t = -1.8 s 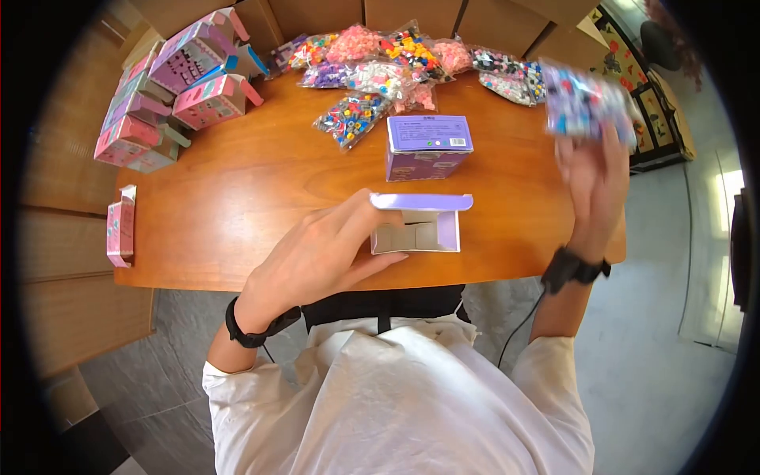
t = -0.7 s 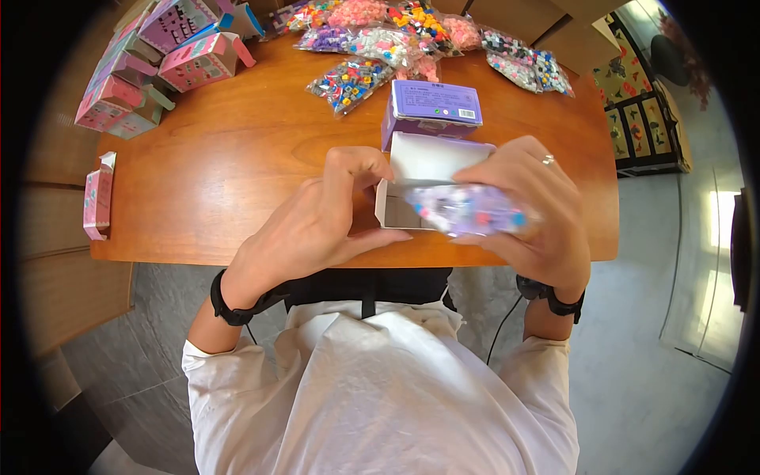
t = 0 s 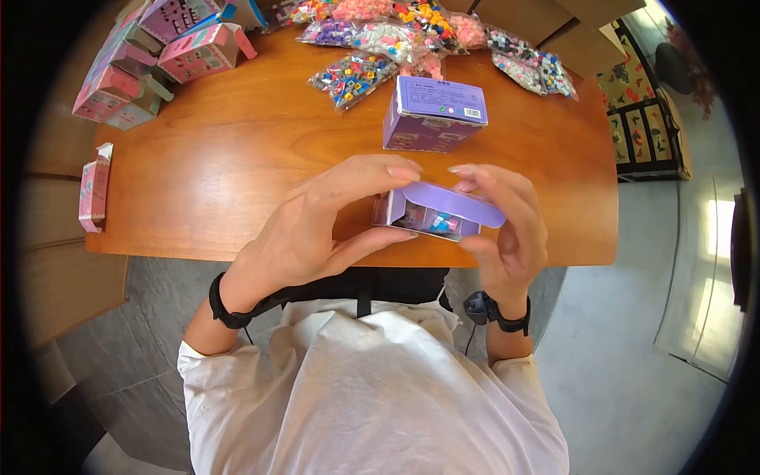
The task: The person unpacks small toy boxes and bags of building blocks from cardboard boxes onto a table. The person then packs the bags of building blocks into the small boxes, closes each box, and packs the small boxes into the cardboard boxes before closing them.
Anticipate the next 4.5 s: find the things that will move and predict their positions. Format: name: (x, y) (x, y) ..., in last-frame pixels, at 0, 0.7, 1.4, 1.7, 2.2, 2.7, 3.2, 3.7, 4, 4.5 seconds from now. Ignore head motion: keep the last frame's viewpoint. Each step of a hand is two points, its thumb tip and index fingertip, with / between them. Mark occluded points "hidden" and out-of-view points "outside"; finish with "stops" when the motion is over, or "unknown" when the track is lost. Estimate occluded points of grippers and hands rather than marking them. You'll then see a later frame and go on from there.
purple YNP toy box: (437, 214) (431, 211) (431, 183) (433, 141) (435, 133) stops
pink toy box: (202, 52) (202, 52) (202, 52) (202, 52) (212, 50) (252, 116) (396, 222) (421, 214) (409, 191) (415, 206)
bag of black, pink and white blocks: (513, 46) (513, 46) (513, 46) (513, 46) (513, 46) (506, 42) (609, 71) (394, 340) (418, 272) (386, 229)
left hand: (399, 233)/(406, 163) (392, 237)/(386, 207) (360, 214)/(380, 181) (205, 67)/(207, 27) (187, 71)/(192, 32) (199, 153)/(181, 102) (357, 251)/(359, 215) (358, 243)/(353, 201) (368, 249)/(352, 204) (373, 249)/(363, 196)
right hand: (459, 220)/(477, 163) (450, 233)/(444, 195) (434, 210)/(438, 168) (450, 166)/(468, 112) (549, 143)/(584, 106) (524, 52)/(516, 24) (608, 75)/(614, 50) (368, 314)/(375, 295) (380, 261)/(398, 225) (412, 252)/(429, 189)

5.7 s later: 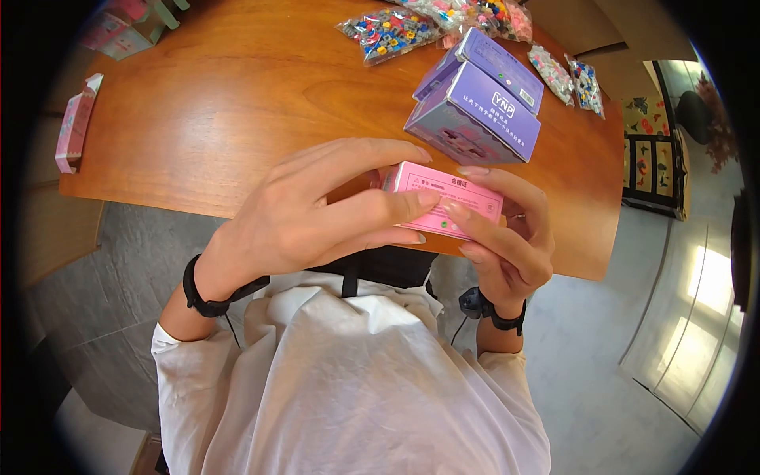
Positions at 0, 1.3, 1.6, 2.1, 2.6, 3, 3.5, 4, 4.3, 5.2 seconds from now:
pink toy box: (444, 202) (469, 146) stops
lilac toy box: hidden hidden (275, 169) (391, 213) (397, 206) (386, 165) (394, 177) (410, 185) (417, 183) (405, 208)
bag of white, blue, red and yellow blocks: (587, 87) (587, 87) (582, 76) (656, 200) (400, 353) (391, 297) (449, 248) (418, 211) (417, 199) hidden
right hand: (443, 242)/(453, 209) (637, 174)/(653, 164) (579, 82)/(600, 92) (651, 206)/(659, 181) (378, 353)/(365, 321) (370, 304)/(372, 277) (410, 267)/(446, 206) (437, 230)/(481, 182) (452, 218)/(495, 182) (403, 248)/(406, 201)

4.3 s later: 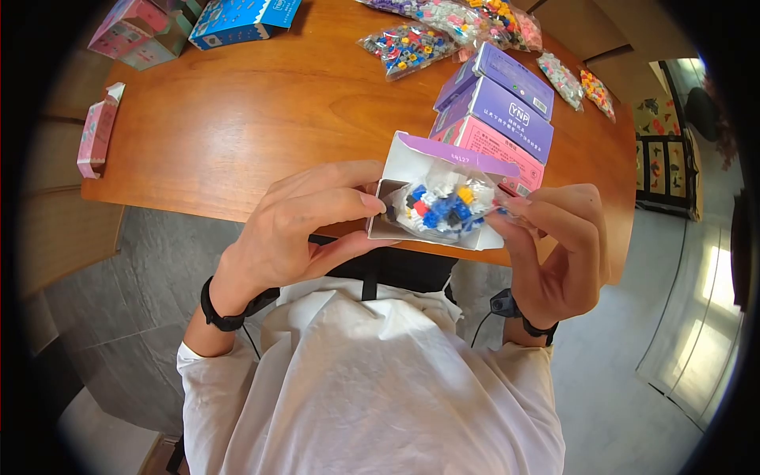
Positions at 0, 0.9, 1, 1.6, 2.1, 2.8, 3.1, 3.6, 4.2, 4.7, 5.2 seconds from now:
purple YNP toy box: (502, 115) (502, 115) (502, 115) (502, 115) (502, 115) (460, 169) (439, 180) outside hidden hidden hidden
pink toy box: (496, 150) (496, 150) (496, 150) (496, 150) (496, 150) (451, 224) (434, 240) (291, 12) hidden hidden hidden
lilac toy box: (442, 192) (433, 215) (433, 211) (427, 215) (446, 202) (420, 267) (408, 279) (188, 74) hidden hidden hidden
left hand: (373, 247)/(376, 197) (384, 250)/(372, 209) (384, 248)/(369, 203) (391, 251)/(408, 208) (434, 217)/(469, 115) (416, 292)/(474, 144) (400, 307)/(466, 214) (75, 95)/(219, 4) unknown
right hand: (476, 224)/(514, 191) (431, 252)/(435, 209) (428, 249)/(433, 204) (452, 249)/(498, 234) (439, 222)/(568, 144) (410, 280)/(498, 172) (391, 311)/(476, 193) unknown

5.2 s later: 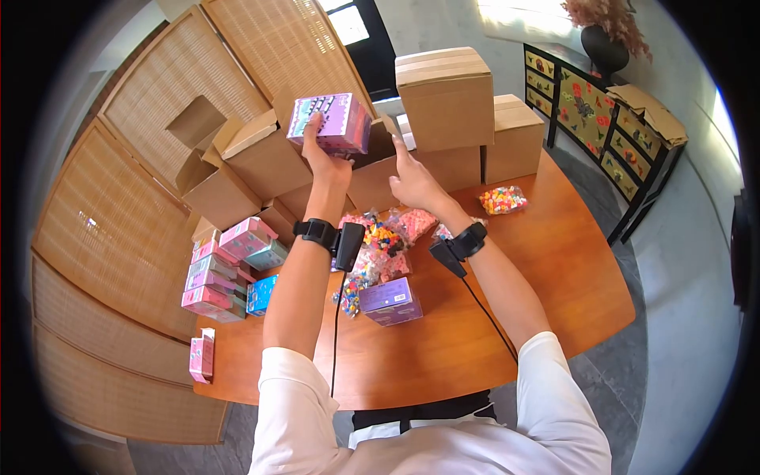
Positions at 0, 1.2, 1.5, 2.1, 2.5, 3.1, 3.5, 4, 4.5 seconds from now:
lilac toy box: (323, 122) (371, 134) (373, 140) (380, 150) (384, 156) (384, 156) (384, 156) (384, 156) hidden
left hand: (315, 115)/(324, 110) (388, 131)/(340, 121) (397, 139)/(352, 131) (382, 144)/(357, 117) (358, 184)/(334, 149) (370, 192)/(376, 153) (374, 199)/(374, 156) (366, 195)/(375, 160) (360, 211)/(363, 169)
right hand: (392, 177)/(399, 135) (391, 178)/(405, 140) (391, 182)/(402, 141) (397, 166)/(391, 143) (390, 170)/(386, 141) (373, 113)/(376, 101) (359, 106)/(381, 104) (351, 115)/(369, 101) (367, 154)/(366, 147)

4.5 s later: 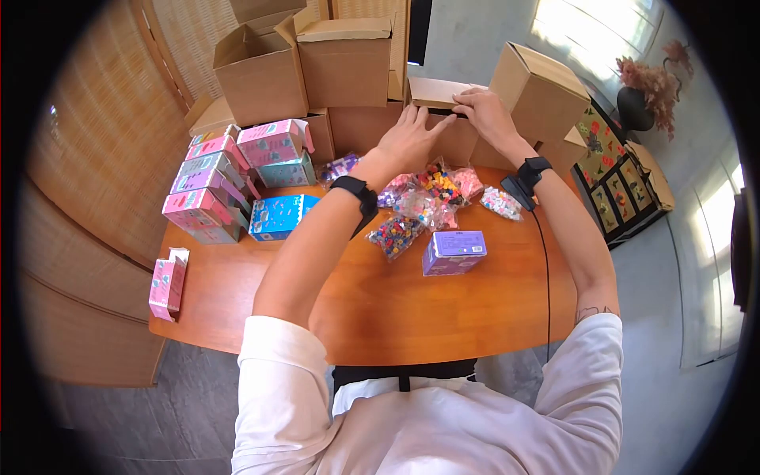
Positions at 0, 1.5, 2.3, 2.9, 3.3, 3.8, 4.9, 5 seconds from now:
blue YNP toy box: (280, 217) (280, 217) (280, 217) (314, 228) (363, 282) (408, 300) (425, 315) (428, 310)
dark purple toy box with barcode: (454, 253) (454, 253) (454, 253) (454, 253) (453, 251) (435, 250) stops
bag of white and pink blocks: (501, 203) (501, 203) (501, 203) (501, 203) (501, 203) (501, 203) (569, 248) (554, 295)
left hand: (428, 154)/(453, 117) (401, 251)/(412, 202) (277, 249)/(291, 211) (300, 250)/(308, 209) (379, 316)/(338, 239) (421, 325)/(400, 274) (408, 338)/(403, 312) (409, 342)/(398, 305)
right hand: (458, 105)/(455, 98) (456, 119)/(454, 113) (532, 188)/(527, 174) (517, 201)/(511, 189) (467, 268)/(463, 228) (461, 278)/(465, 225) (583, 236)/(562, 215) (581, 281)/(557, 261)

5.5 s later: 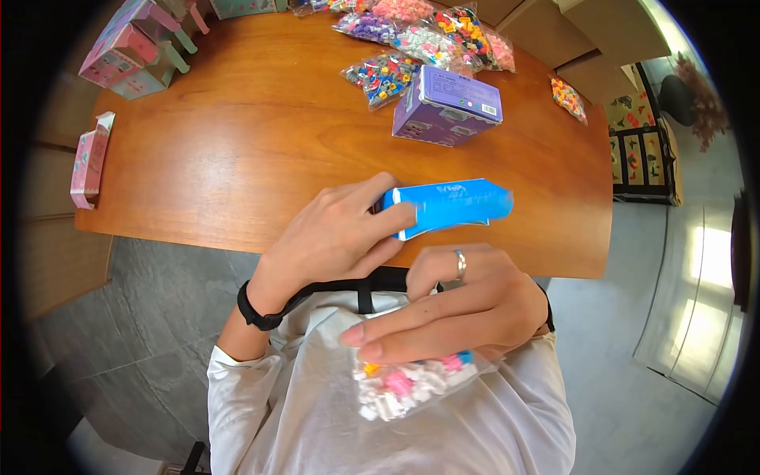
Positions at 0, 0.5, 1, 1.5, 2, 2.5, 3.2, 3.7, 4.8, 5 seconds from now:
blue YNP toy box: (445, 207) (460, 187) (450, 179) (467, 198) (468, 203) (456, 201) (487, 161) stops
bag of white and pink blocks: (416, 378) (471, 288) (513, 222) (470, 216) hidden hidden hidden hidden hidden hidden
light pink toy box: hidden hidden hidden hidden hidden hidden outside outside (430, 229) (431, 203)
bag of orange, yellow and red blocks: (568, 100) (568, 100) (568, 100) (568, 100) (568, 100) (568, 100) (568, 100) (568, 100) (508, 381) (439, 315)
left hand: (395, 241)/(411, 215) (418, 267)/(440, 229) (419, 241)/(421, 200) (423, 233)/(431, 177) (436, 229)/(448, 195) (443, 237)/(432, 169) outside outside (406, 252)/(394, 209) (392, 257)/(384, 210)
right hand: (421, 355)/(379, 350) (433, 302)/(428, 269) (483, 252)/(506, 209) (488, 228)/(513, 184) (489, 226)/(502, 184) (463, 225)/(466, 196) (495, 206)/(543, 137) (598, 155)/(619, 130) (518, 393)/(516, 358) (437, 317)/(438, 284)

